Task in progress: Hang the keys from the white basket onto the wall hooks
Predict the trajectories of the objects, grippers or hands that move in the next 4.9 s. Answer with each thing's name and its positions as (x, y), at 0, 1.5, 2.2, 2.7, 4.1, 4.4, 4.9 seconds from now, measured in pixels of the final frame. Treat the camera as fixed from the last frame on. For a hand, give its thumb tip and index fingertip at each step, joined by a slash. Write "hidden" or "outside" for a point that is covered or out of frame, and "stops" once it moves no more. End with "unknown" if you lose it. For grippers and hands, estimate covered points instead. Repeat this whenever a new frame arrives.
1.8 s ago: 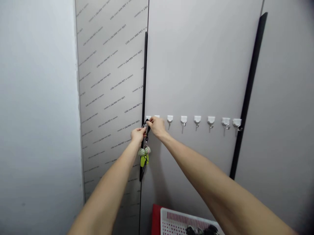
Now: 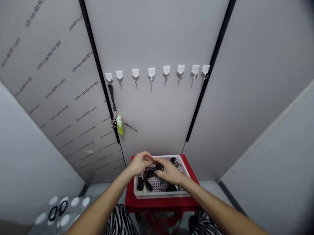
car key fob with black and brown strap: (153, 166) (138, 143) (124, 111) stops
bunch of brass keys on rings: hidden hidden hidden hidden (163, 165) (158, 159) (147, 134)
left hand: (151, 165)/(152, 160) (139, 125)/(139, 126) (123, 94)/(124, 97) (147, 158)/(149, 152) (159, 163)/(162, 157) (157, 150)/(158, 151) (147, 124)/(147, 126)
right hand: (157, 171)/(150, 163) (136, 117)/(137, 115) (121, 87)/(122, 88) (158, 155)/(156, 154) (161, 155)/(160, 158) (158, 147)/(158, 151) (150, 121)/(149, 122)

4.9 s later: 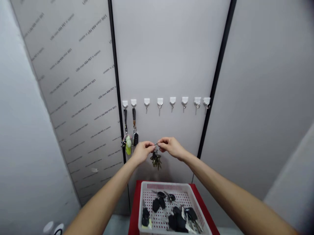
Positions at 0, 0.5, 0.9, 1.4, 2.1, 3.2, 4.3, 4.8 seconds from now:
bunch of brass keys on rings: (156, 157) (145, 119) (146, 120) (149, 123) stops
small bunch of black-headed keys: (158, 204) (158, 204) (158, 204) (158, 204) (157, 201) (160, 114) (160, 118) (160, 118)
black-headed keys on large ring: (166, 196) (166, 196) (166, 196) (166, 196) (166, 196) (166, 196) (168, 196) (168, 187)
left hand: (156, 147)/(155, 148) (145, 110)/(146, 111) (143, 119)/(145, 116) (156, 199)/(158, 194) (157, 194)/(159, 197) (157, 111)/(158, 109) (160, 200)/(164, 193) (164, 194)/(167, 186)
right hand: (158, 144)/(158, 146) (148, 108)/(147, 109) (151, 112)/(149, 111) (170, 204)/(166, 198) (173, 202)/(169, 198) (163, 109)/(163, 110) (176, 201)/(171, 200) (170, 180)/(172, 183)

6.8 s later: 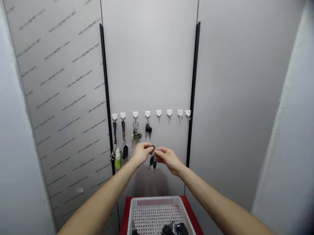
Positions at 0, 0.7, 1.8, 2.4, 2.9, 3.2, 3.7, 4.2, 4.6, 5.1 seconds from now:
black-headed keys on large ring: (153, 160) (162, 130) (160, 131) stops
bunch of large black-headed keys: hidden hidden outside (160, 200) (161, 192) (160, 189) (163, 176) (170, 126) stops
keys with silver clip: (181, 229) (181, 229) (181, 229) (181, 229) (181, 229) (181, 229) (181, 229) (181, 229) (181, 229) outside
left hand: (153, 149)/(155, 150) (152, 129)/(156, 124) outside/(167, 227) (154, 200)/(155, 206) (155, 186)/(156, 186) (154, 185)/(156, 182) (149, 172)/(151, 170) (172, 142)/(174, 136) (163, 174)/(165, 169) outside/(168, 230)
right hand: (155, 150)/(155, 152) (160, 120)/(162, 122) outside/(172, 233) (166, 204)/(165, 204) (162, 191)/(161, 189) (162, 189)/(161, 184) (166, 169)/(168, 173) (172, 120)/(173, 123) (175, 136)/(173, 133) (176, 232)/(172, 231)

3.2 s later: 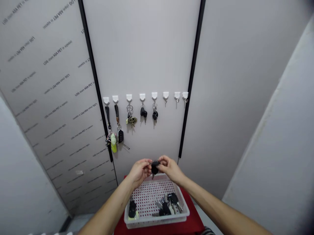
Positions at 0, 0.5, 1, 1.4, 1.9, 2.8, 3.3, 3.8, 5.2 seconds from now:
bunch of large black-headed keys: (155, 168) (158, 156) (166, 109) stops
keys with silver clip: (173, 200) (173, 200) (173, 200) (173, 200) (168, 204) (168, 194) (163, 181) (164, 165) (176, 116)
bunch of black and silver keys: (164, 210) (164, 210) (164, 210) (164, 210) (164, 210) (156, 194) (154, 192) stops
left hand: (149, 164)/(151, 161) (145, 153)/(146, 151) (167, 124)/(169, 118) (158, 155)/(159, 150) (158, 207)/(162, 199) (152, 188)/(154, 181) (162, 171)/(164, 174) (162, 157)/(160, 153) (156, 166)/(157, 162)
right hand: (156, 167)/(156, 164) (160, 150)/(163, 153) (168, 102)/(169, 105) (171, 118)/(169, 116) (168, 200)/(164, 199) (165, 189)/(161, 188) (161, 174)/(158, 170) (163, 162)/(161, 157) (172, 136)/(170, 130)

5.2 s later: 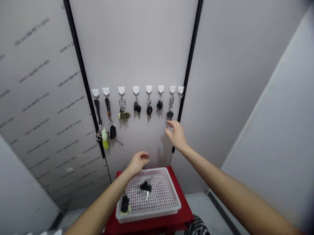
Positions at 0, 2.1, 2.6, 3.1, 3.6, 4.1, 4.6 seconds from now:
bunch of black and silver keys: (146, 188) (144, 195) (149, 189) (177, 116) (181, 102) stops
left hand: (149, 162)/(150, 158) (140, 195)/(144, 190) (143, 190)/(145, 184) (173, 122)/(172, 116) (174, 119)/(173, 114) (171, 121)/(170, 117) (165, 126)/(164, 121)
right hand: (166, 132)/(164, 126) (145, 181)/(146, 182) (150, 180)/(150, 185) (181, 110)/(180, 110) (186, 96)/(183, 96) stops

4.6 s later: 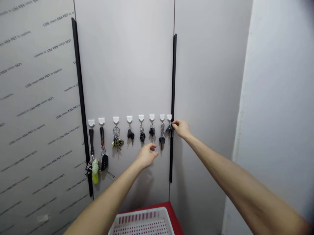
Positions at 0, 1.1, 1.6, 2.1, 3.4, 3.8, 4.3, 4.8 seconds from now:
keychain with green charm and black strap: (94, 164) (94, 164) (93, 144) hidden outside (126, 225) stops
car key fob with black and brown strap: (104, 155) (104, 155) (100, 155) hidden outside (132, 233) hidden hidden
bunch of brass keys on rings: (117, 140) (117, 140) (112, 139) (110, 131) outside outside outside hidden
small bunch of black-headed keys: (130, 134) (130, 134) (130, 134) (130, 134) (130, 134) (130, 134) (122, 112) (145, 133)
bunch of large black-headed keys: (152, 132) (152, 132) (152, 132) (152, 132) (152, 132) (152, 131) (153, 115) (156, 119)
left hand: (156, 154)/(156, 148) (116, 151)/(102, 131) (101, 153)/(92, 149) unknown
right hand: (173, 124)/(171, 124) (119, 153)/(129, 130) (110, 141)/(113, 141) (106, 126)/(107, 129) (158, 166)/(155, 161) (151, 135)/(156, 130) (152, 119)/(154, 117) (153, 122)/(154, 127)

